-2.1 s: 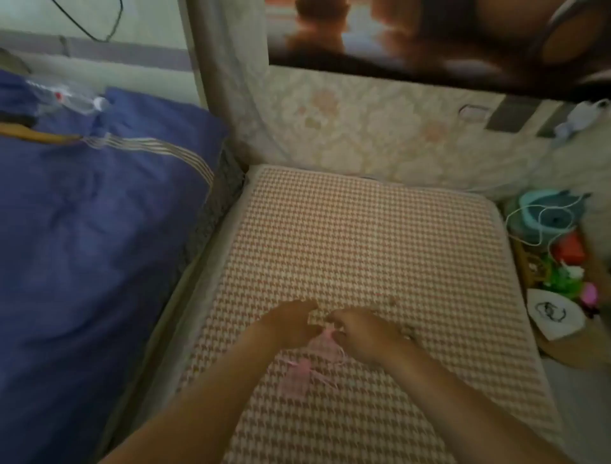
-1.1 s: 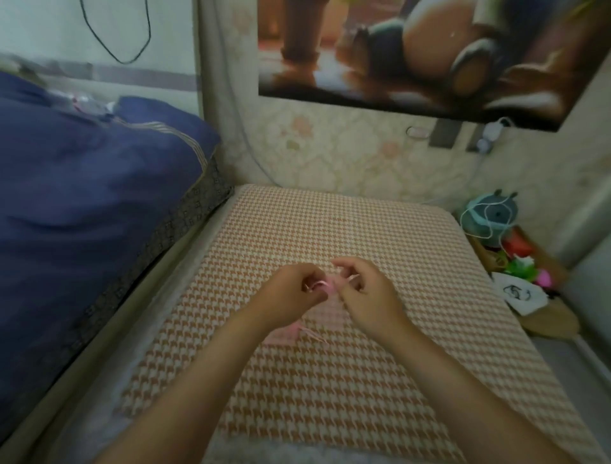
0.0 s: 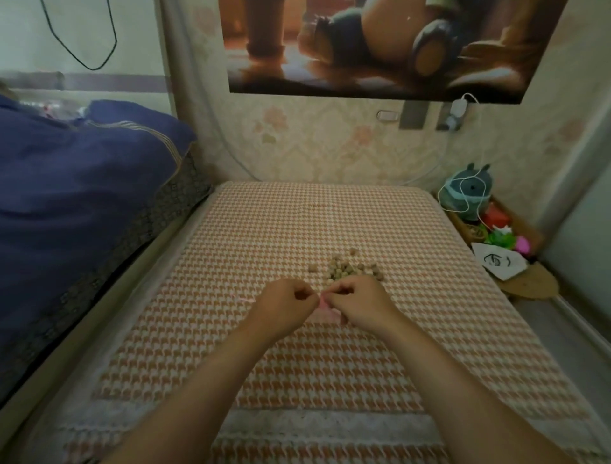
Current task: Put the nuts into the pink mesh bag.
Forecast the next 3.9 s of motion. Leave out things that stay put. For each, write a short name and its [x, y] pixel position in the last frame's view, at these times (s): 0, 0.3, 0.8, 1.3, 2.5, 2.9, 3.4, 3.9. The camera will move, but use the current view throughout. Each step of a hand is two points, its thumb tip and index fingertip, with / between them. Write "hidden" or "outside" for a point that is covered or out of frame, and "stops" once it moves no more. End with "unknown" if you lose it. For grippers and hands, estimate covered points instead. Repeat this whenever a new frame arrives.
pink mesh drawstring bag: [324, 311] [324, 296] [323, 300] [320, 318] [290, 298] [296, 294] [310, 304] [312, 310]
left hand: [317, 295]/[315, 308] [314, 287]/[317, 295] [309, 277]/[318, 279] [309, 288]/[324, 297] [283, 285]/[287, 290] [286, 277]/[291, 284] [301, 290]/[309, 286] [306, 289]/[313, 288]
right hand: [326, 292]/[321, 298] [327, 281]/[328, 274] [334, 284]/[319, 285] [326, 303]/[324, 298] [316, 266]/[305, 258] [310, 273]/[303, 269] [306, 282]/[304, 276] [320, 295]/[311, 295]

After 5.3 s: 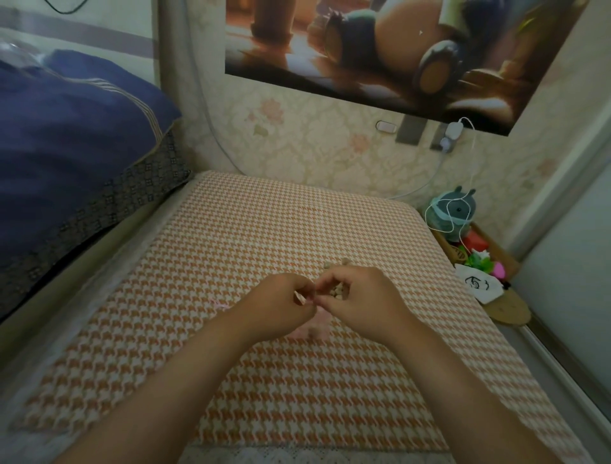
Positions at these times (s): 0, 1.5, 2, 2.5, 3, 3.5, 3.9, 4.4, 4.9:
pink mesh drawstring bag: [311, 325] [317, 319] [345, 326] [354, 309] [356, 308] [358, 310] [354, 308] [355, 309] [361, 311]
left hand: [314, 302]/[321, 296] [314, 303]/[321, 292] [331, 282]/[336, 281] [325, 300]/[329, 293] [363, 276]/[361, 273] [345, 266]/[348, 265] [322, 293]/[328, 286] [362, 270]/[362, 269] [371, 290]/[371, 288]
right hand: [313, 297]/[314, 289] [319, 293]/[312, 291] [360, 304]/[358, 318] [368, 287]/[380, 310] [367, 292]/[360, 297] [367, 287]/[375, 309] [362, 283]/[369, 303] [368, 287]/[356, 289] [377, 292]/[362, 297]

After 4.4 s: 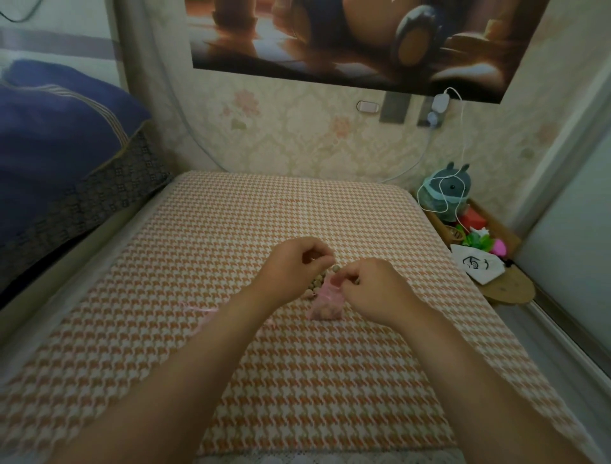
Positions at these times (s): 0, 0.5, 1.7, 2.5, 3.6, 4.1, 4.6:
pink mesh drawstring bag: [327, 301] [333, 302] [331, 302] [320, 295] [295, 300] stops
left hand: [331, 259]/[331, 258] [341, 279]/[342, 278] [339, 268]/[338, 264] [319, 266]/[312, 284] [292, 277]/[304, 278] [286, 270]/[295, 271] [293, 280]/[299, 276]
right hand: [339, 277]/[328, 280] [349, 281]/[334, 287] [349, 279]/[332, 284] [347, 272]/[332, 274] [298, 265]/[297, 260] [317, 270]/[308, 270] [313, 289]/[315, 288]

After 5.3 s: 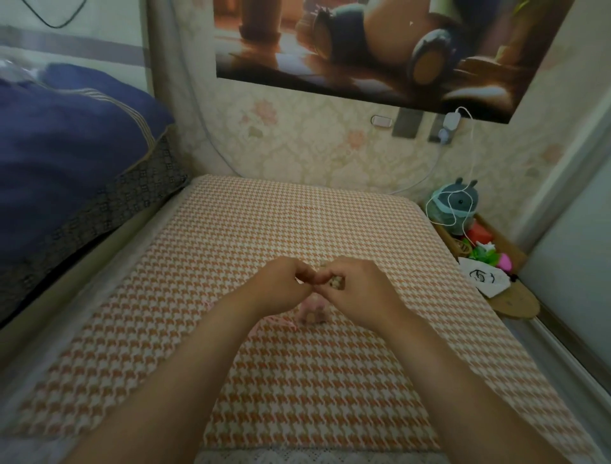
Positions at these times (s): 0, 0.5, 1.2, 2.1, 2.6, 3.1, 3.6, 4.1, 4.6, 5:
pink mesh drawstring bag: [312, 306] [315, 304] [316, 302] [343, 300] [349, 302] [351, 303] [353, 305] [350, 301] [350, 303] [354, 305]
left hand: [313, 284]/[323, 283] [316, 283]/[321, 278] [317, 285]/[325, 279] [310, 264]/[320, 265] [316, 286]/[328, 281] [365, 273]/[363, 269] [365, 277]/[364, 276] [340, 296]/[344, 297] [354, 266]/[351, 262] [368, 289]/[370, 283]
right hand: [314, 283]/[312, 279] [348, 285]/[340, 283] [326, 265]/[326, 260] [351, 277]/[360, 299] [355, 279]/[367, 300] [364, 284]/[360, 293] [369, 287]/[356, 288] [366, 282]/[351, 285] [365, 284]/[350, 284] [367, 287]/[358, 294]

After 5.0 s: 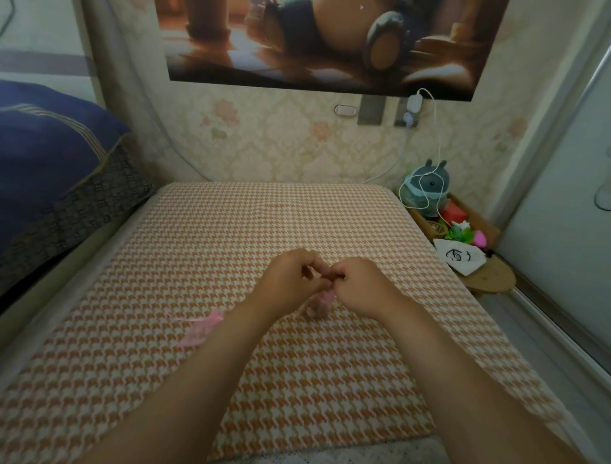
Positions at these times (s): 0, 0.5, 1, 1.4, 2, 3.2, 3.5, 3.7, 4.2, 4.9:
pink mesh drawstring bag: [318, 300] [315, 298] [313, 298] [318, 300] [318, 299] [273, 300] [275, 301] [273, 298] stops
left hand: [330, 283]/[331, 276] [295, 275]/[301, 271] [305, 273]/[304, 269] [332, 270]/[327, 263] [324, 272]/[308, 292] [271, 281]/[281, 274] [273, 275]/[281, 280] [267, 276]/[281, 276] stops
right hand: [330, 280]/[322, 289] [332, 275]/[314, 280] [332, 276]/[313, 285] [332, 279]/[324, 290] [329, 277]/[311, 282] [296, 272]/[294, 266] [274, 273]/[273, 267] [277, 271]/[269, 269] [307, 279]/[299, 273] [290, 257]/[290, 253]

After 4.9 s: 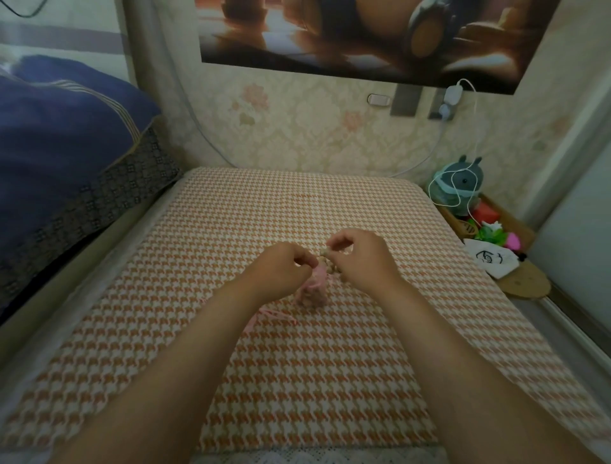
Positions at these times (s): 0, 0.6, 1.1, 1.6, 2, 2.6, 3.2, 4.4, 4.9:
pink mesh drawstring bag: [312, 288] [310, 286] [312, 284] [312, 285] [312, 285] [307, 293] [306, 316] stops
left hand: [307, 265]/[318, 264] [301, 266]/[311, 262] [307, 262]/[316, 262] [310, 259]/[317, 260] [310, 264]/[320, 260] [319, 304]/[317, 286] [313, 332]/[316, 309] [304, 313]/[301, 304] [273, 299]/[271, 312]
right hand: [327, 249]/[327, 244] [329, 250]/[321, 248] [344, 272]/[336, 269] [313, 248]/[316, 243] [327, 256]/[312, 258] [319, 286]/[318, 281] [320, 298]/[301, 295] [316, 305]/[311, 306] [338, 301]/[331, 297]

